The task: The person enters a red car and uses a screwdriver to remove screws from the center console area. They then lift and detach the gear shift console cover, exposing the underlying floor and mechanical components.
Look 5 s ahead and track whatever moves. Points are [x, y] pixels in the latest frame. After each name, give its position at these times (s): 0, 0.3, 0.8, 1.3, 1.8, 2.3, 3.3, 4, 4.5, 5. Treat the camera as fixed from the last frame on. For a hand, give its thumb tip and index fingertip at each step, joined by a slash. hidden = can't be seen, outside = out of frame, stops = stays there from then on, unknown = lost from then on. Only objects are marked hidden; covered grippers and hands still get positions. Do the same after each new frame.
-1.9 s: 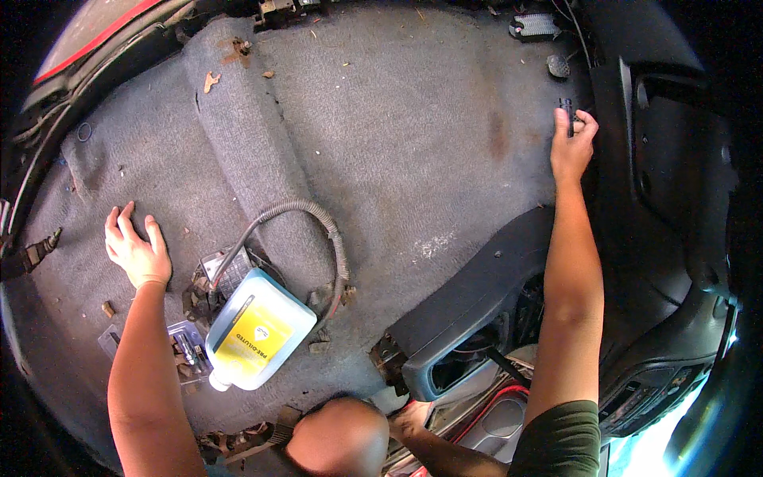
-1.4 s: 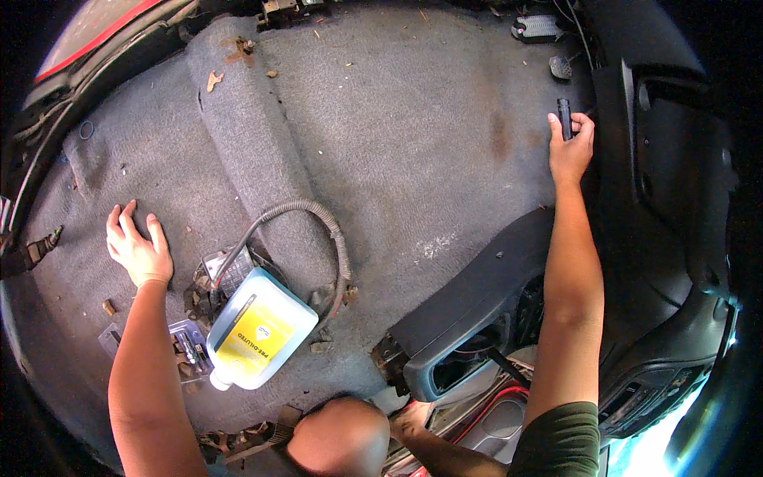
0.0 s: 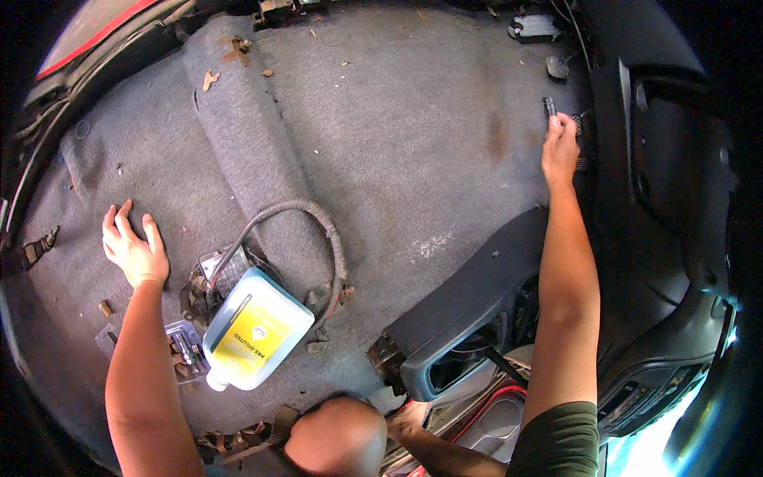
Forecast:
screwdriver with dark handle: [552, 113] [546, 123] [542, 120] [372, 175] stops
right hand: [543, 117]/[556, 119] [539, 125]/[552, 128] [541, 123]/[547, 128] [435, 161]/[436, 149] [551, 207]/[551, 197] [551, 206]/[551, 200] [547, 199]/[548, 201] [545, 201]/[547, 202] [544, 212]/[544, 208] [507, 188]/[510, 178]

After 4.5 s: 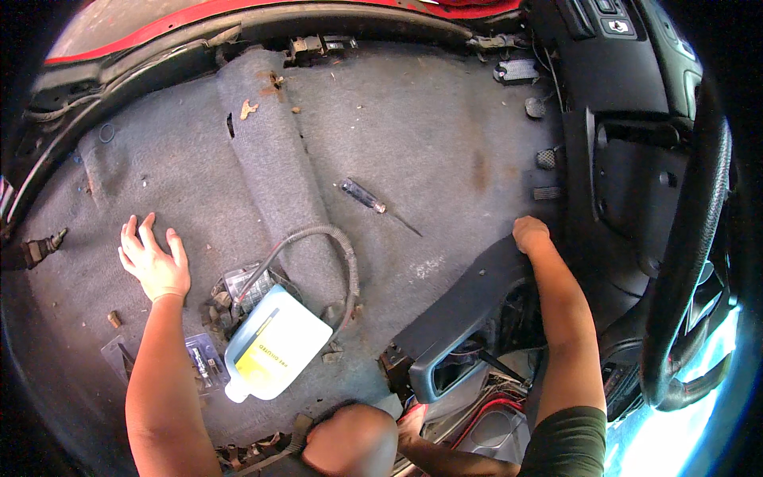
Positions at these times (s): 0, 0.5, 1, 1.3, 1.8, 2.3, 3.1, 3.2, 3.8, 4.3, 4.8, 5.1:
dark gear shift console cover: [471, 323] [471, 323] [471, 323] [471, 323] [471, 323] [471, 323] [471, 323] [471, 323] [471, 323] [471, 323] [471, 323] [480, 343]
left hand: [168, 231]/[149, 215] [169, 231]/[151, 213] [164, 236]/[146, 219] [168, 227]/[150, 210] [159, 213]/[141, 199] [162, 217]/[144, 204] [151, 198]/[131, 184] [153, 202]/[134, 186] [373, 455]/[352, 457] [357, 454]/[345, 455] [424, 360]/[417, 320] [404, 337]/[387, 308]
right hand: [523, 236]/[523, 233] [490, 217]/[493, 208] [438, 190]/[441, 184] [412, 208]/[408, 200] [407, 414]/[409, 411] [464, 362]/[463, 356] [415, 363]/[413, 353] [412, 375]/[410, 365] [427, 309]/[432, 304] [406, 325]/[413, 314] [446, 360]/[449, 339] [466, 344]/[438, 330]

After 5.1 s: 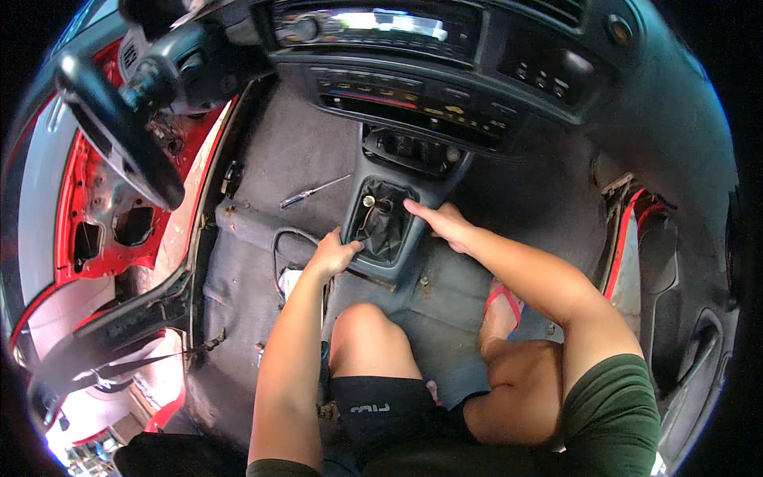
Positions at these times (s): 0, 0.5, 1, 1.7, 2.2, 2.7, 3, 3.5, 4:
dark gear shift console cover: [393, 199] [388, 206] [382, 215] [381, 206] [387, 205] [381, 209] [389, 209] [394, 222] [372, 238]
left hand: [359, 244]/[348, 236] [343, 252]/[340, 238] [345, 232]/[344, 225] [335, 226]/[339, 232] [317, 235]/[316, 237] [326, 245]/[325, 240] [334, 237]/[338, 238] [342, 233]/[348, 232] [336, 234]/[341, 237]
right hand: [408, 208]/[418, 213] [401, 205]/[414, 206] [424, 177]/[414, 187] [439, 140]/[434, 144] [442, 151]/[482, 132] [443, 128]/[469, 104] [470, 118]/[489, 96] [505, 108]/[491, 104] unknown

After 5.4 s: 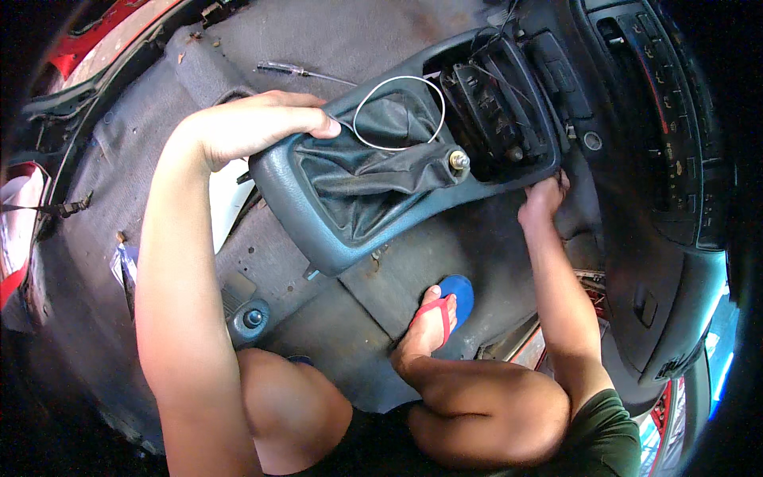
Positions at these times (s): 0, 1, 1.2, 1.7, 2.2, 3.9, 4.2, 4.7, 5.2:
dark gear shift console cover: [405, 149] [395, 148] [394, 148] [397, 147] [401, 143] [405, 130] [403, 130] [398, 130] [392, 116]
thin black cable: [498, 42] [510, 26] [524, 8] [490, 33] [496, 53] hidden hidden hidden hidden
left hand: [331, 133]/[322, 117] [335, 130]/[327, 125] [333, 131]/[325, 126] [335, 138]/[319, 122] [336, 139]/[322, 121] [298, 142]/[304, 130] [290, 135]/[300, 121] [290, 137]/[298, 128] [269, 129]/[284, 119]
right hand: [554, 163]/[547, 160] [504, 41]/[491, 37] [527, 22]/[512, 10] [474, 71]/[486, 43] [484, 56]/[496, 45] [520, 139]/[532, 124] [523, 135]/[529, 131] [501, 144]/[547, 149] [551, 135]/[522, 119]

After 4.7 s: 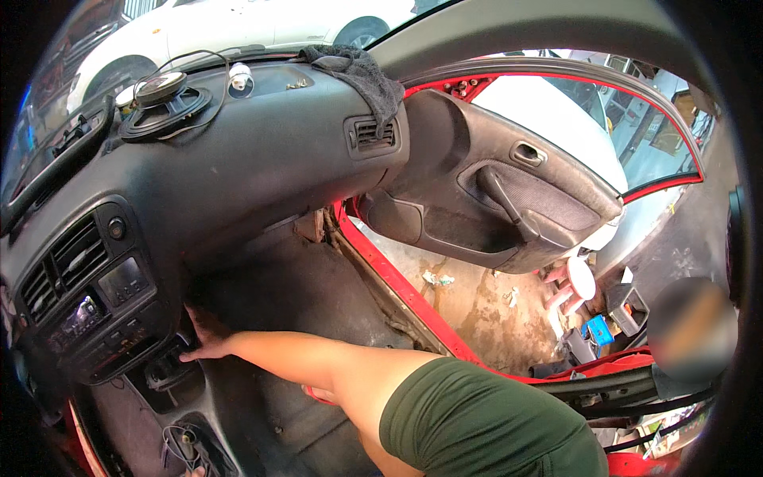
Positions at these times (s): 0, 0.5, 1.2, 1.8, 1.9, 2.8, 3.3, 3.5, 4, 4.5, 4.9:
dark gear shift console cover: [188, 417] [180, 421] [200, 427] [187, 413] [184, 415] [183, 435] [194, 418] [190, 418] stops
grey car floor carpet: [292, 304] [292, 304] [292, 304] [292, 304] [292, 304] [292, 304] [292, 304] [292, 304] [292, 304] [292, 304] [309, 333]
left hand: [201, 470]/[198, 460] outside/[191, 469] outside/[197, 464] [177, 454]/[183, 450] [171, 450]/[178, 447] [172, 461]/[179, 449] [150, 418]/[170, 414] [156, 424]/[173, 423] outside outside outside
right hand: [185, 356]/[188, 301] [173, 311]/[173, 313] [216, 327]/[213, 346] [204, 332]/[206, 350] [203, 335]/[207, 352] [197, 329]/[198, 338] [202, 324]/[205, 333] [199, 328]/[205, 334] [290, 363]/[292, 353] [401, 355]/[410, 346] [349, 323]/[365, 302]

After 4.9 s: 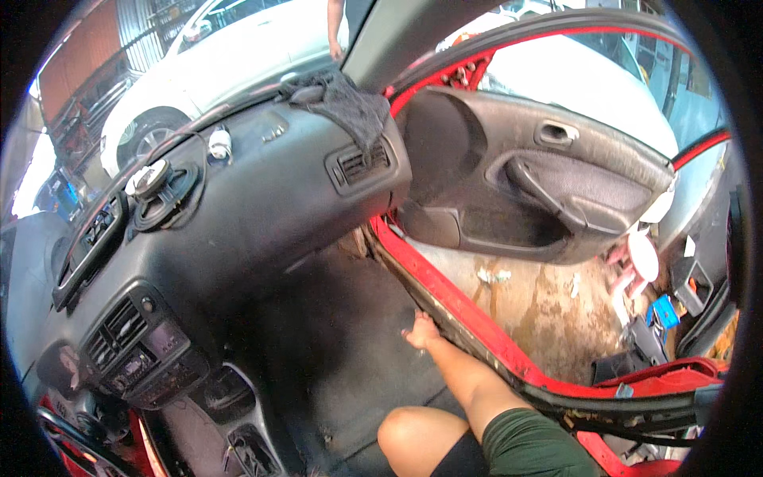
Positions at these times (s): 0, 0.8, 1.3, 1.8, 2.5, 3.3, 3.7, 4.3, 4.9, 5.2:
grey car floor carpet: [352, 352] [351, 360] [294, 376] [283, 372] [336, 345] [269, 357] [279, 352] [309, 350] [306, 355] [332, 371]
right hand: [404, 332]/[420, 309] [407, 329]/[415, 326] [333, 427]/[338, 422] [313, 440]/[316, 433] [369, 414]/[374, 400] [308, 426]/[312, 422] [323, 427]/[329, 423] [340, 373]/[335, 366] [339, 387]/[332, 378] [370, 320]/[377, 270]

